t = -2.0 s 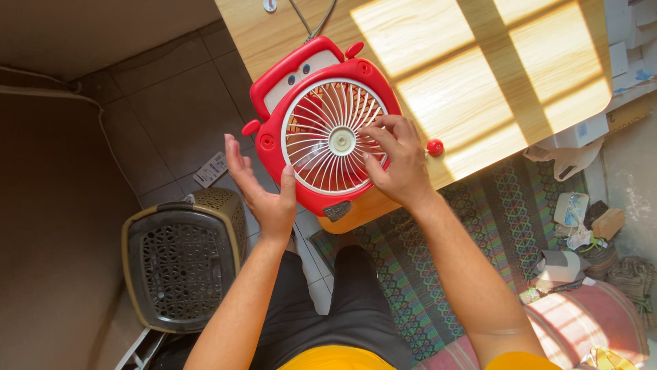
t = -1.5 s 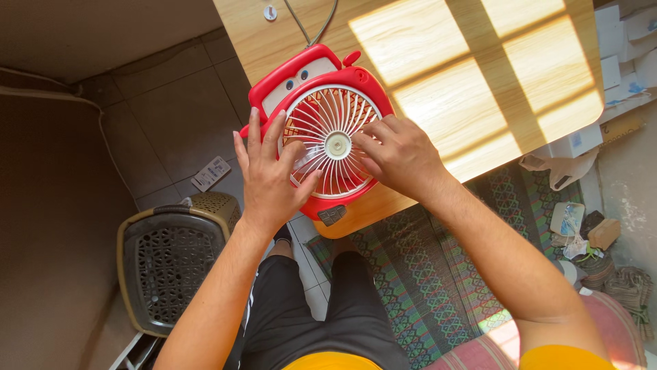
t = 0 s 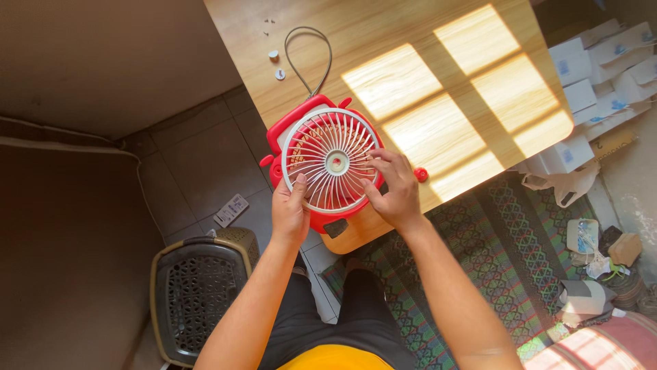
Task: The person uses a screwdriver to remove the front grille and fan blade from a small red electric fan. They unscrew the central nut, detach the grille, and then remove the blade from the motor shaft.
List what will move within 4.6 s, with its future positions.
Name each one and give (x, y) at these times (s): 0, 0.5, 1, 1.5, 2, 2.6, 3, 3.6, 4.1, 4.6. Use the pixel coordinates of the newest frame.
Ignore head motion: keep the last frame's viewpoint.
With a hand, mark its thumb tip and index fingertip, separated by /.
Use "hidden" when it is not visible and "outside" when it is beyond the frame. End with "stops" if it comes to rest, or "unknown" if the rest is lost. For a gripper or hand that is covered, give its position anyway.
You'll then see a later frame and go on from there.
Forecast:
white round fan grille: (337, 162) (362, 164) (392, 205) (443, 253) (493, 328) (472, 322) (434, 289) (445, 299) (439, 336) outside
small cream plastic hub peg: hidden hidden hidden hidden (431, 230) (412, 234) (403, 222) (391, 206) stops
left hand: (299, 176)/(307, 164) (298, 178)/(304, 164) (327, 208)/(331, 194) (362, 246)/(367, 234) (404, 271)/(424, 242) (420, 324)/(409, 274) (380, 281)/(378, 236) (376, 283)/(391, 261) (393, 328)/(400, 323) outside
right hand: (363, 180)/(369, 161) (400, 181)/(402, 169) (435, 229)/(438, 212) (491, 283)/(498, 266) (565, 369)/outside (529, 332)/(551, 327) (490, 308)/(511, 292) (494, 334)/(496, 320) (486, 359)/(477, 358) outside

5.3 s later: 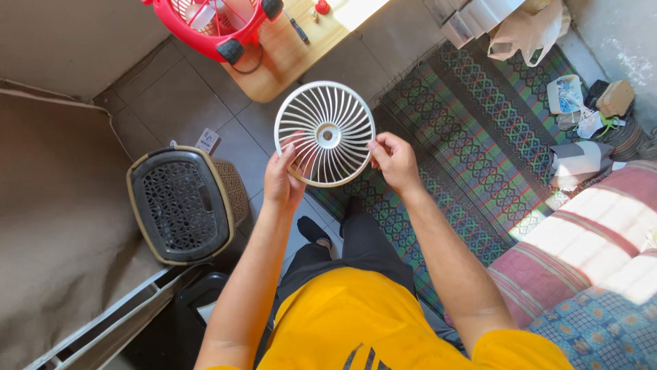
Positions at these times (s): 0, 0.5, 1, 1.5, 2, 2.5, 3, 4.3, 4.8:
white round fan grille: (326, 135) (339, 134) (326, 120) (322, 107) (330, 104) (373, 97) (419, 102) (414, 86) (446, 46)
small cream plastic ring: hidden hidden (344, 101) (344, 101) (366, 94) (408, 80) (481, 110) (459, 90) (538, 26)
left hand: (291, 147)/(298, 136) (319, 148)/(317, 132) (315, 130)/(311, 122) (313, 115)/(309, 107) (320, 115)/(316, 105) (360, 112)/(356, 100) (397, 123)/(395, 97) (385, 111)/(388, 79) (424, 88)/(420, 56)
right hand: (370, 144)/(368, 150) (378, 147)/(378, 152) (373, 112)/(371, 113) (349, 122)/(349, 112) (349, 120)/(347, 111) (398, 94)/(404, 82) (437, 116)/(455, 101) (429, 107)/(441, 75) (469, 60)/(488, 25)

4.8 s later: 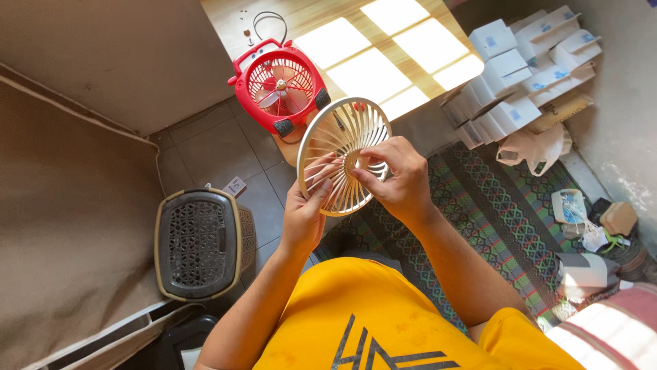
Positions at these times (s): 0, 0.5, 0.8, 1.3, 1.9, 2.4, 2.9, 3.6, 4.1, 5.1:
white round fan grille: (346, 157) (355, 151) (356, 147) (328, 123) (301, 112) (287, 109) (283, 93) (299, 35) (328, 34) (322, 15)
small cream plastic ring: (357, 162) (370, 153) (371, 147) (329, 120) (290, 95) (272, 89) (270, 62) hidden hidden hidden
left hand: (327, 182)/(331, 160) (332, 178)/(332, 152) (333, 172)/(335, 146) (300, 147)/(309, 122) (271, 119)/(290, 101) (260, 118)/(278, 100) (260, 106)/(276, 88) (272, 40)/(286, 31) (291, 32)/(293, 25) (290, 18)/(294, 22)
right hand: (353, 170)/(363, 152) (357, 166)/(370, 146) (364, 158)/(372, 140) (335, 138)/(342, 117) (310, 117)/(310, 102) (291, 117)/(295, 99) (288, 96)/(290, 81) (341, 37)/(345, 29) (358, 53)/(363, 53) (344, 37)/(348, 35)

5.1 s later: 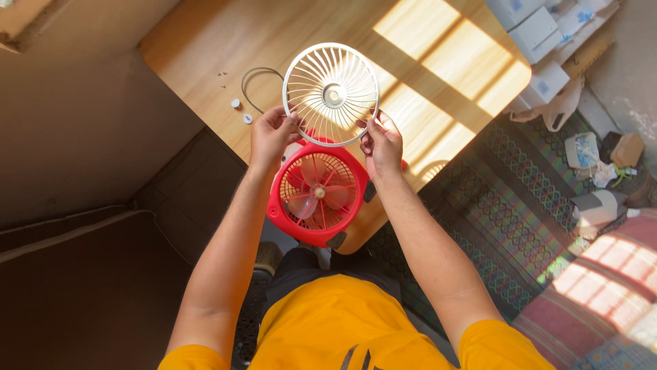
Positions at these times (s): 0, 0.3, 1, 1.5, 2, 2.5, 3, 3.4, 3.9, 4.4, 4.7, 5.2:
white round fan grille: (332, 95) (320, 86) (375, 149) (374, 152) (366, 156) (364, 155) (367, 152) (365, 153) (359, 149) (336, 143) (332, 146) (343, 143)
small cream plastic hub peg: hidden hidden hidden (431, 170) (383, 162) (378, 160) (378, 163) (374, 163) (369, 156) (342, 151) (337, 154) (346, 154)
left hand: (294, 115)/(296, 110) (285, 106)/(289, 103) (336, 169)/(339, 165) (336, 177)/(337, 168) (327, 180)/(331, 170) (328, 180)/(329, 172) (323, 178)/(325, 168) (319, 178)/(321, 169) (313, 172)/(315, 164) (292, 168)/(295, 158) (290, 171)/(293, 162) (297, 169)/(300, 161)
right hand: (370, 120)/(370, 109) (373, 135)/(376, 123) (402, 186)/(404, 175) (416, 174)/(428, 163) (367, 173)/(381, 150) (365, 170)/(379, 147) (366, 170)/(381, 153) (366, 170)/(377, 155) (372, 158)/(386, 151) (339, 158)/(349, 146) (337, 163)/(346, 151) (348, 161)/(354, 146)

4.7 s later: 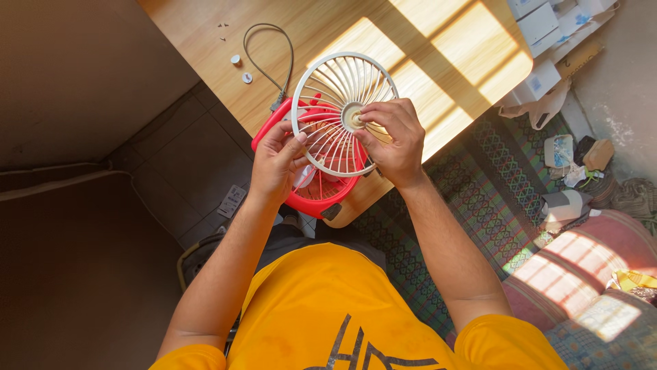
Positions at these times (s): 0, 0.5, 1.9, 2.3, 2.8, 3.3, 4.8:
white round fan grille: (347, 114) (356, 114) (358, 119) (357, 117) (340, 83) (360, 83) outside
small cream plastic hub peg: (356, 118) (365, 120) (370, 119) (366, 117) (347, 80) (368, 80) outside
left hand: (301, 136)/(304, 127) (308, 136)/(311, 127) (315, 137)/(319, 129) (312, 133)/(314, 125) (298, 98)/(302, 94) (314, 100)/(317, 91) (233, 111)/(235, 103)
right hand: (353, 130)/(364, 118) (363, 130)/(373, 114) (359, 130)/(375, 117) (366, 127)/(382, 109) (390, 119)/(383, 114) (393, 118)/(388, 115) (301, 10)/(299, 12)

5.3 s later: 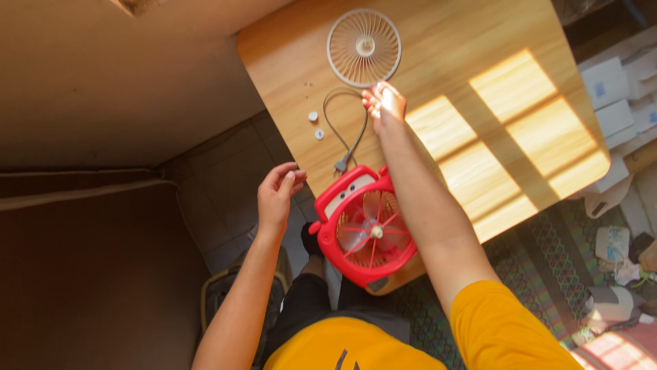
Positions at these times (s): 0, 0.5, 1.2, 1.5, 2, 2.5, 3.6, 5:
red car-shaped electric fan: (368, 228) (368, 228) (351, 236) (351, 237) (349, 223) (349, 223) (351, 225) (392, 304)
small black screwdriver: (412, 241) (412, 241) (412, 241) (412, 241) (412, 241) (413, 236) (402, 245) (449, 358)
left hand: (291, 173)/(295, 166) (308, 217)/(304, 200) (319, 249)/(292, 225) (320, 252)/(296, 232) (330, 265)/(319, 250) (371, 246)/(370, 230) (335, 255)/(325, 241) (359, 349)/(347, 319)
right hand: (381, 84)/(381, 79) (398, 218)/(398, 203) (363, 257)/(362, 230) (367, 260)/(366, 235) (426, 233)/(428, 218) (409, 246)/(421, 239) (408, 254)/(408, 248) outside

